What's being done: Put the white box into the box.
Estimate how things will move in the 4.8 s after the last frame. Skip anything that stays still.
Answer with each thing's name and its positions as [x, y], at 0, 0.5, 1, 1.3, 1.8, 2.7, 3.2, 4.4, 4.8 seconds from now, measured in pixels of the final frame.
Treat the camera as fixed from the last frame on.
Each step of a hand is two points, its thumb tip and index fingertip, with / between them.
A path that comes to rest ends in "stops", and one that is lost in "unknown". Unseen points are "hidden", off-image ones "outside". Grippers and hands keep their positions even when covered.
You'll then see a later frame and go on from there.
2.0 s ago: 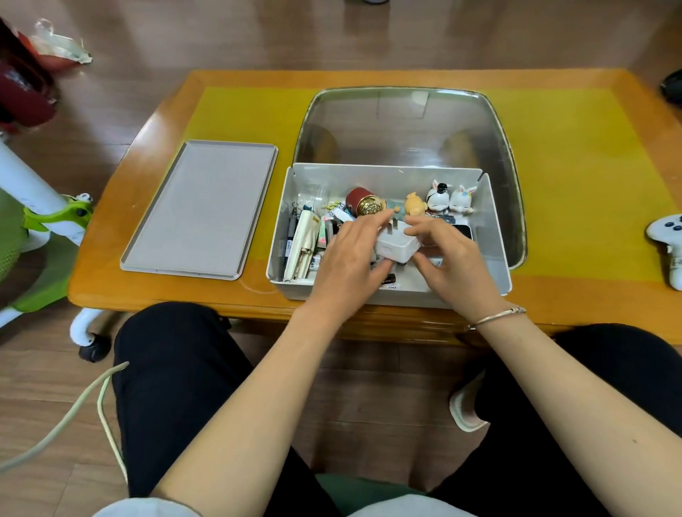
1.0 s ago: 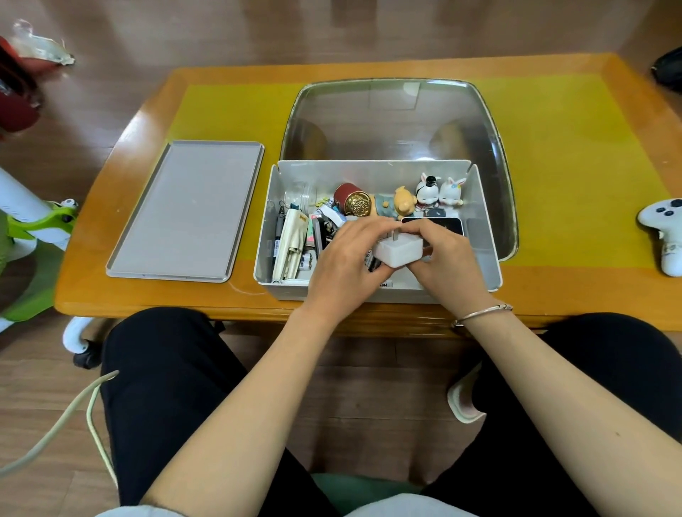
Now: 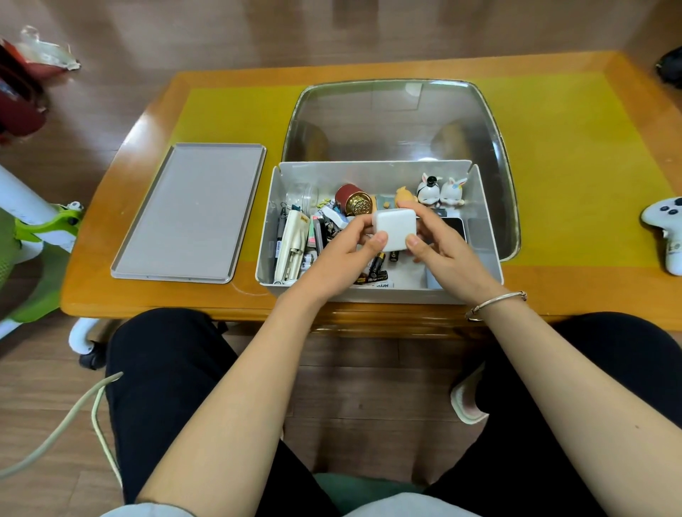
white square charger: [395, 229] [388, 235] [430, 229] [461, 245] [468, 273] [463, 273] stops
black mobile phone: hidden hidden hidden [320, 250] [320, 250] [320, 250] hidden [302, 252] [319, 253]
cream plastic device: [291, 245] [291, 245] [291, 245] [291, 245] [291, 245] [291, 245] [291, 245] hidden [292, 224]
left hand: [384, 233]/[388, 219] [384, 230]/[385, 227] [419, 237]/[402, 217] [440, 302]/[433, 268] [433, 286]/[438, 266] [429, 285]/[455, 257] [368, 250]/[366, 225] [292, 217]/[295, 198] [282, 229]/[279, 196]
right hand: [407, 236]/[399, 201] [402, 240]/[396, 205] [417, 249]/[425, 206] [460, 266]/[446, 222] [484, 263]/[450, 251] [465, 257]/[443, 248] [401, 246]/[392, 232] [365, 255]/[357, 236] [355, 250]/[348, 220]

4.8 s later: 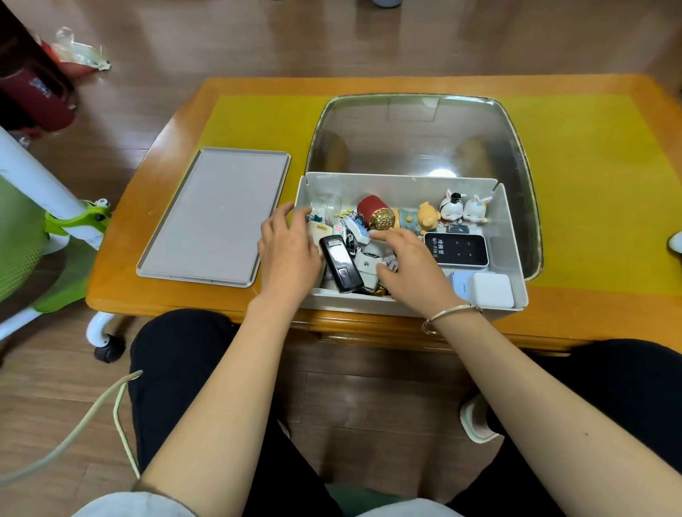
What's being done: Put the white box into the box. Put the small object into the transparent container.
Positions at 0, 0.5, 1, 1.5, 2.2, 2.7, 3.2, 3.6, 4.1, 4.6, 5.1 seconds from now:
red bottle with gold cap: [375, 212] [375, 212] [375, 212] [368, 211] [393, 188] [409, 189] [380, 201] [372, 210] stops
small green and pink staple box: [346, 274] [346, 274] [346, 274] [346, 274] [346, 274] [346, 274] [346, 274] [346, 274] [346, 274] [342, 270] [387, 211]
small transparent jar: [325, 207] [325, 207] [325, 207] [325, 207] [325, 207] [325, 207] [325, 207] [325, 207] [325, 207] [333, 202] [340, 211]
black mobile phone: [341, 263] [354, 260] [387, 291] stops
cream plastic device: [319, 235] [313, 254] [313, 253] [310, 264] stops
grey folding gadget: [369, 264] hidden hidden hidden [408, 266] stops
left hand: [307, 238]/[305, 206] [290, 250]/[294, 219] [289, 248]/[295, 222] [291, 248]/[295, 223] [346, 233]/[351, 200] [389, 238]/[364, 226] [381, 247]/[365, 238] [371, 254]/[368, 237] [338, 246]/[350, 227] [336, 229]/[344, 213] [331, 215]/[330, 192]
right hand: [377, 263]/[371, 232] [344, 280]/[341, 263] [347, 253]/[336, 233] [358, 233]/[353, 220] [394, 192]/[405, 174] [413, 187]/[426, 169] [380, 208]/[379, 185] [386, 220]/[369, 193] [377, 258]/[375, 258] [341, 283]/[341, 260] [391, 213]/[392, 198]

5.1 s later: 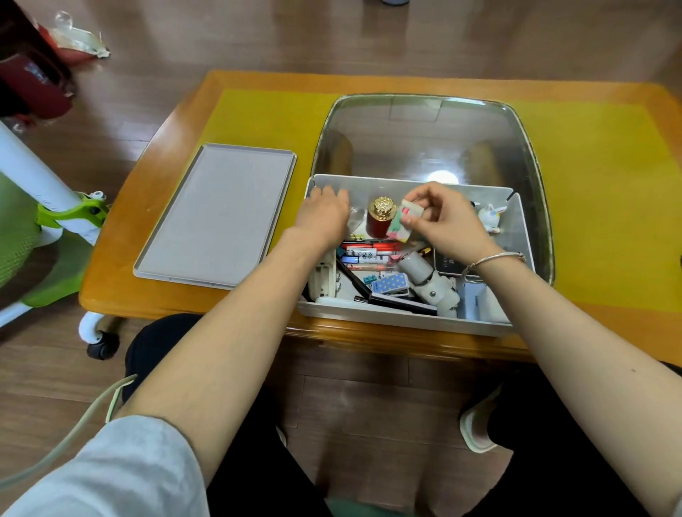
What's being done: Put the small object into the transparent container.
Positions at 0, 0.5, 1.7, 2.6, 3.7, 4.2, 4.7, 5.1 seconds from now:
small green and pink staple box: [404, 221] [399, 186] [330, 201] [332, 202] [358, 221] stops
small transparent jar: [353, 217] [374, 265] stops
left hand: [339, 219]/[339, 195] [370, 221]/[365, 202] [337, 220]/[323, 182] [340, 219]/[324, 188] [351, 229]/[353, 205] [354, 229]/[355, 206] [352, 227]/[358, 215] [350, 234]/[358, 231]
right hand: [403, 220]/[405, 205] [409, 181]/[404, 169] [391, 221]/[383, 191] [342, 247]/[355, 244] [395, 212]/[393, 216] [375, 219]/[375, 197] [381, 223]/[376, 198] [380, 219]/[381, 198]

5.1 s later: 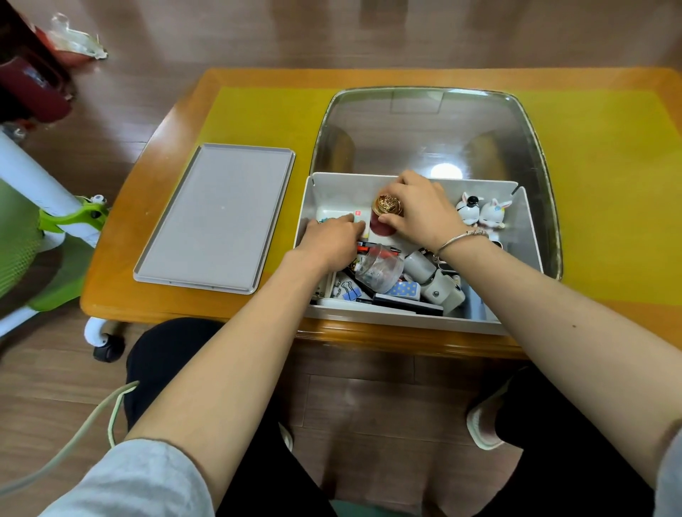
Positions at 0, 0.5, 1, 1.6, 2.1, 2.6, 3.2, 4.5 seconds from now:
small transparent jar: [379, 268] [379, 268] [379, 268] [390, 271] [393, 238] [420, 253] [417, 248] [372, 233]
round transparent jar lid: [391, 269] [391, 269] [391, 269] [395, 247] [398, 231] [432, 250] [429, 239] [477, 237]
left hand: [351, 233]/[359, 230] [351, 243]/[364, 233] [347, 252]/[364, 227] [408, 274]/[387, 237] [384, 234]/[363, 197] [409, 239]/[403, 245] [408, 226]/[407, 217] [381, 236]/[349, 214]
right hand: [380, 218]/[382, 195] [387, 220]/[379, 196] [416, 218]/[403, 183] [440, 265]/[425, 250] [431, 248]/[423, 245] [426, 236]/[419, 232] [424, 250]/[418, 209] [462, 249]/[470, 225]

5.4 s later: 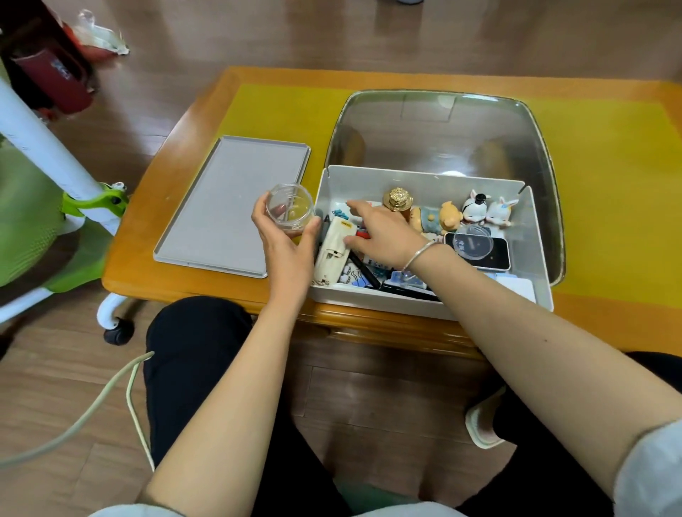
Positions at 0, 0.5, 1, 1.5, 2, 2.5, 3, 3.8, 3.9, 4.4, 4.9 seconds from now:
small transparent jar: [290, 208] [289, 205] [292, 208] [292, 207] [290, 210] [288, 216] [285, 215] [367, 232] [371, 233] [377, 235] [377, 235]
blue binder clip: [341, 214] [341, 214] [341, 214] [341, 214] [341, 214] [337, 207] [353, 213] [409, 227] [412, 221] [380, 244] [382, 244]
blue binder clip: hidden [347, 241] [347, 241] [341, 237] [361, 228] [366, 217] [372, 206] [447, 220] [452, 217] [442, 222] [433, 228]
cream plastic device: [334, 252] [369, 263] [398, 280] stops
grey plastic storage bin: [430, 244] [430, 244] [430, 244] [430, 244] [430, 244] [430, 244] [430, 244] [466, 255] stops
left hand: [316, 218]/[271, 191] [314, 215]/[269, 189] [317, 220]/[274, 196] [316, 222]/[276, 194] [314, 222]/[272, 198] [314, 225]/[271, 207] [312, 221]/[269, 207] [382, 248]/[350, 209] [383, 251]/[358, 212] [394, 256]/[363, 212] [396, 254]/[362, 213]
right hand: [343, 239]/[347, 203] [373, 239]/[396, 243] [355, 241]/[345, 237] [333, 243]/[329, 239] [347, 233]/[346, 232] [333, 215]/[341, 216] [357, 201]/[359, 208] [413, 210]/[418, 220] [417, 203]/[422, 213] [425, 207]/[408, 205] [434, 212]/[425, 201]

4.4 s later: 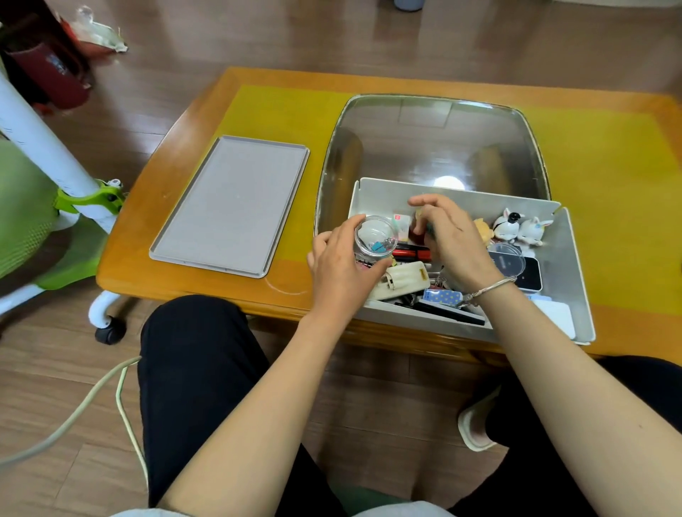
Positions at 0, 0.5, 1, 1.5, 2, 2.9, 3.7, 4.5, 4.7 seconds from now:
small transparent jar: [375, 238] [376, 237] [378, 236] [378, 239] [319, 209] [347, 227] [334, 232] stops
blue binder clip: [378, 246] [380, 246] [376, 246] [384, 248] [316, 220] [346, 237] [332, 241] stops
blue binder clip: [440, 226] [431, 231] [425, 235] [388, 250] [324, 215] [354, 233] [338, 243] stops
grey plastic storage bin: [465, 260] [465, 260] [465, 260] [465, 260] [462, 260] [478, 251] stops
left hand: [392, 258]/[362, 214] [394, 256]/[361, 215] [383, 258]/[367, 212] [395, 259]/[368, 217] [339, 224]/[300, 194] [369, 243]/[331, 211] [355, 250]/[316, 214] stops
right hand: [424, 210]/[406, 208] [432, 216]/[423, 204] [426, 222]/[425, 207] [398, 218]/[392, 212] [393, 320]/[381, 311] [398, 247]/[405, 254] [384, 256]/[374, 256] [380, 263]/[378, 269] [373, 267]/[382, 270]

